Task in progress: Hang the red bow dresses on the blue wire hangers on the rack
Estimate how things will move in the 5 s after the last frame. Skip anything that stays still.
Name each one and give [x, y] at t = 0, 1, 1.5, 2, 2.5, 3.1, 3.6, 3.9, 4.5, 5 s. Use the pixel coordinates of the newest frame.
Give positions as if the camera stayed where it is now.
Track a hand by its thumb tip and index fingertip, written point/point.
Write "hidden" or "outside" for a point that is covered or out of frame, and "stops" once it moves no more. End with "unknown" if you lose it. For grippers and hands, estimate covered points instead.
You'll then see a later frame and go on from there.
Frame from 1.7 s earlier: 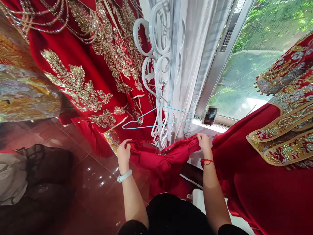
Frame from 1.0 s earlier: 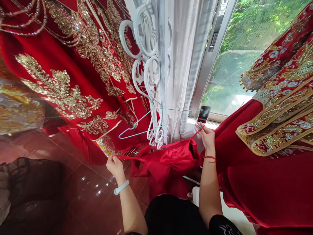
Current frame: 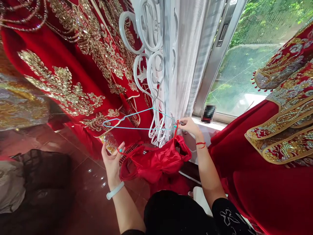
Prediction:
red satin bow dress: [161, 163] [163, 162] [166, 161] [165, 165] [160, 164] [164, 164] [163, 162] [167, 159] [171, 156] [170, 158]
blue wire hanger: [147, 120] [159, 119] [158, 118] [158, 120] [158, 119] [158, 119] [160, 118] [161, 118] [163, 118] [163, 118]
left hand: [123, 148]/[106, 141] [136, 130]/[137, 117] [144, 161]/[145, 163] [136, 160]/[133, 162] [116, 142]/[116, 138] [138, 146]/[133, 136] [138, 130]/[138, 131] [138, 129]/[138, 130] [139, 127]/[137, 131] [141, 129]/[139, 133]
right hand: [173, 127]/[174, 127] [171, 124]/[169, 117] [138, 135]/[137, 135] [139, 137]/[137, 138] [141, 137]/[139, 139] [144, 138]/[141, 139] [186, 137]/[188, 132] [200, 142]/[199, 143] [206, 113]/[207, 110] [188, 114]/[187, 112]

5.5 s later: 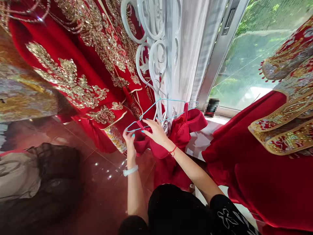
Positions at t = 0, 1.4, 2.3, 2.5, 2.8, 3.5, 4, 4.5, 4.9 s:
red satin bow dress: [169, 151] [169, 148] [174, 143] [173, 146] [174, 146] [160, 151] [163, 149] [163, 144] [161, 153]
blue wire hanger: [160, 112] [161, 113] [161, 113] [159, 113] [159, 114] [157, 114] [159, 113] [157, 116] [151, 115]
left hand: [134, 134]/[129, 128] [174, 125]/[176, 118] [186, 121]/[187, 122] [183, 122]/[186, 122] [182, 119]/[186, 113] [140, 124]/[126, 115] [131, 121]/[131, 115] [115, 124]/[114, 115] [116, 141]/[118, 136]
right hand: [142, 132]/[139, 123] [197, 122]/[195, 118] [201, 114]/[199, 116] [191, 111]/[189, 114] [188, 113]/[186, 111] [183, 117]/[183, 111] [190, 111]/[187, 108] [194, 107]/[188, 103] [187, 115]/[183, 116]

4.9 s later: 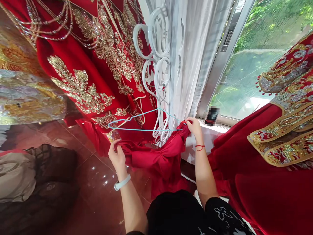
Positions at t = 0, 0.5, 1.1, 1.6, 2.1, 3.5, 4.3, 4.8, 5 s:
red satin bow dress: [161, 160] [162, 166] [168, 171] [173, 169] [167, 168] [167, 173] [168, 160] [169, 161] [170, 162]
blue wire hanger: [153, 121] [149, 120] [161, 122] [161, 124] [154, 119] [156, 120] [164, 121] [164, 119] [162, 120]
left hand: [118, 146]/[120, 140] [121, 148]/[123, 146] [127, 153]/[129, 149] [132, 154]/[136, 149] [134, 165]/[139, 162] [135, 176]/[134, 174] [136, 130]/[127, 119] [142, 134]/[142, 126] [151, 161]/[153, 159]
right hand: [188, 123]/[185, 124] [184, 130]/[183, 135] [199, 129]/[199, 136] [197, 139]/[196, 134] [179, 135]/[179, 131] [180, 135]/[177, 135] [190, 115]/[190, 117] [158, 132]/[152, 128] [145, 136]/[143, 136]

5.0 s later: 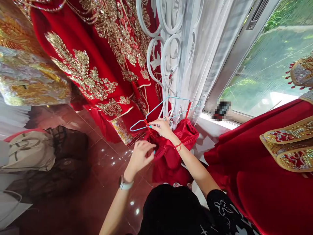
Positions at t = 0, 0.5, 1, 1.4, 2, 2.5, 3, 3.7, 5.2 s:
red satin bow dress: [171, 153] [169, 157] [168, 154] [171, 153] [172, 150] [177, 150] [177, 150] [170, 149] [174, 145]
left hand: [153, 151]/[154, 149] [131, 142]/[132, 139] [148, 127]/[147, 114] [145, 131]/[140, 121] [146, 117]/[147, 119] [148, 118]/[148, 120] [148, 119]/[147, 123] [142, 138]/[135, 130] [192, 117]/[191, 110]
right hand: [148, 126]/[146, 126] [149, 129]/[148, 129] [150, 131]/[149, 131] [150, 130]/[148, 131] [204, 139]/[204, 141] [211, 110]/[210, 110] [203, 111]/[200, 112] [143, 125]/[141, 119] [207, 120]/[207, 118]

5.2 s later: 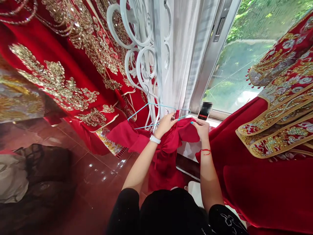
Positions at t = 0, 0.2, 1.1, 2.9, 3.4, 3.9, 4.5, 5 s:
red satin bow dress: [164, 149] [165, 147] [164, 148] [158, 151] [161, 162] [165, 163] [155, 163] [157, 159]
blue wire hanger: [153, 116] [153, 116] [150, 116] [147, 115] [149, 117] [153, 118] [144, 116] [151, 116]
left hand: [178, 120]/[177, 113] [178, 121]/[177, 117] [174, 125]/[175, 119] [108, 139]/[111, 133] [125, 148]/[128, 145] [119, 151]/[122, 152] [119, 158]/[119, 152] [119, 151]/[100, 144]
right hand: [191, 121]/[191, 119] [197, 115]/[196, 115] [188, 123]/[185, 123] [189, 115]/[183, 117] [187, 132]/[188, 137] [193, 135]/[193, 129] [170, 126]/[168, 124] [177, 119]/[174, 116]

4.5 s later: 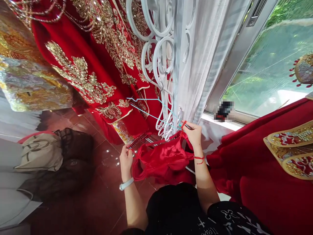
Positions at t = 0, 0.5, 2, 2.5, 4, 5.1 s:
red satin bow dress: [164, 160] [166, 158] [167, 152] [168, 156] [170, 152] [175, 150]
blue wire hanger: [156, 112] [163, 113] [166, 115] [164, 112] [166, 111] [169, 113]
left hand: [130, 151]/[131, 144] [131, 145]/[114, 135] [145, 124]/[142, 107] [148, 157]/[144, 161] [144, 123]/[144, 118] [148, 119]/[149, 120]
right hand: [182, 125]/[180, 123] [191, 118]/[188, 115] [180, 117]/[179, 110] [148, 129]/[145, 130] unknown

